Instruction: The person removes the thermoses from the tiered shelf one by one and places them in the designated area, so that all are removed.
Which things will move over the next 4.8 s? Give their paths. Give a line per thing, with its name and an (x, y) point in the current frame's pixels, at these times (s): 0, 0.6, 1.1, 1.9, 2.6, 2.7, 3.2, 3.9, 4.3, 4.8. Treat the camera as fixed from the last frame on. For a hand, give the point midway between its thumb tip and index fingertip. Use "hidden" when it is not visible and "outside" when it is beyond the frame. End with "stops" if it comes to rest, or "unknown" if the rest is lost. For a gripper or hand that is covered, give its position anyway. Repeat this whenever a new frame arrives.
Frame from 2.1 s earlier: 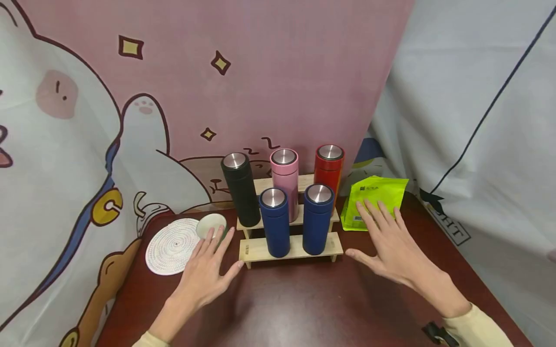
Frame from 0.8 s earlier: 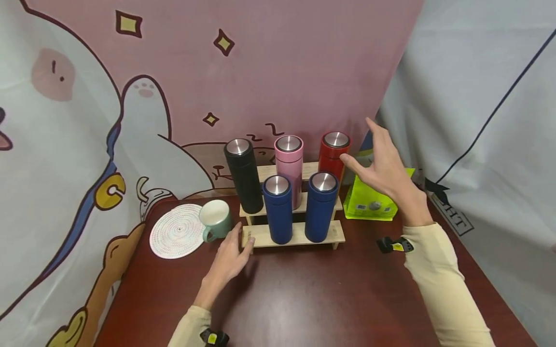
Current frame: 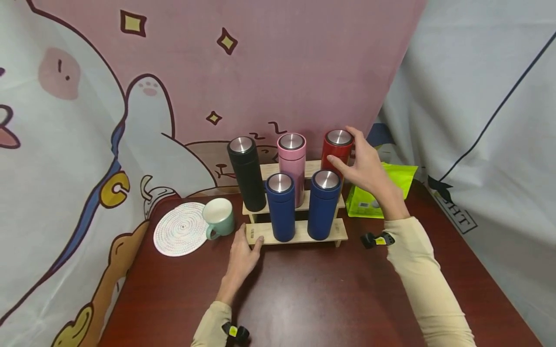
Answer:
red thermos: (335, 159) (344, 162) (364, 170) (405, 186) (430, 202) (433, 204) (445, 210) (454, 212) (458, 212) (459, 211)
right hand: (344, 142) (355, 149) (384, 155) (432, 171) (453, 187) (455, 190) (468, 190) (476, 191) (479, 192) (482, 189)

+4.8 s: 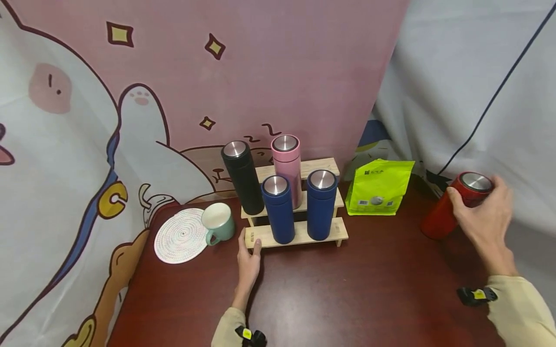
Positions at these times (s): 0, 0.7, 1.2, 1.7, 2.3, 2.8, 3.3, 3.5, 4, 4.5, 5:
red thermos: (451, 207) (444, 224) stops
pink thermos: (288, 167) (288, 167) (288, 167) (288, 167) (288, 167) (288, 167) (288, 167) (288, 167) (289, 169) (297, 169) (312, 162)
right hand: (481, 182) (469, 154) (446, 146) (408, 140) (352, 133) (319, 132) (295, 138) (291, 141) (290, 148) (298, 146) (317, 137)

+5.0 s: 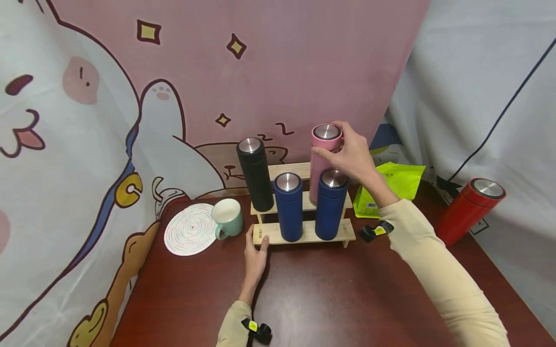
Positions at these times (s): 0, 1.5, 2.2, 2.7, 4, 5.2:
pink thermos: (323, 162) (400, 168) (420, 191) (430, 206) (432, 211) (438, 213)
right hand: (330, 137) (414, 139) (435, 166) (448, 184) (452, 188) (417, 146)

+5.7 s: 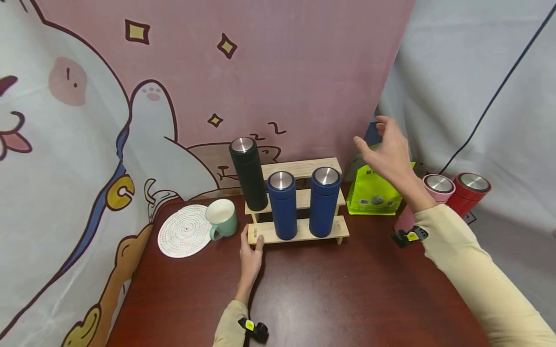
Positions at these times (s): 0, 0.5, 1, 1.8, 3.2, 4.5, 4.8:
black thermos: (249, 174) (249, 174) (249, 174) (249, 174) (258, 171) (305, 162) (316, 159)
right hand: (375, 126) (341, 115) (305, 113) (253, 132) (262, 145) (313, 133) (325, 131)

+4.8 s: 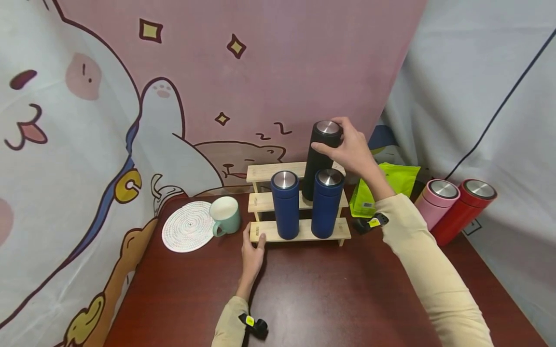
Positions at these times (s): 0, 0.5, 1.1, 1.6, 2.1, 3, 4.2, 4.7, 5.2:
black thermos: (321, 160) (340, 155) (364, 165) (378, 171) (386, 184) (384, 210) (379, 200) stops
right hand: (330, 133) (349, 134) (375, 135) (394, 143) (403, 159) (400, 188) (384, 167) (352, 167) (336, 178)

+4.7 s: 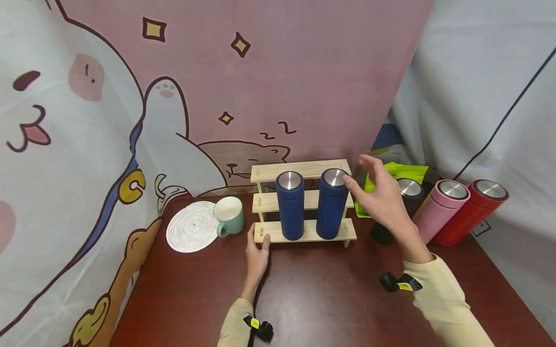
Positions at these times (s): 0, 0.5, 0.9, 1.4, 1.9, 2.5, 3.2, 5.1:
blue thermos: (331, 204) (332, 204) (332, 204) (335, 207) (352, 217) (382, 233) (428, 244) (486, 244)
right hand: (360, 168) (342, 178) (340, 183) (344, 189) (369, 201) (401, 215) (451, 224) (526, 205)

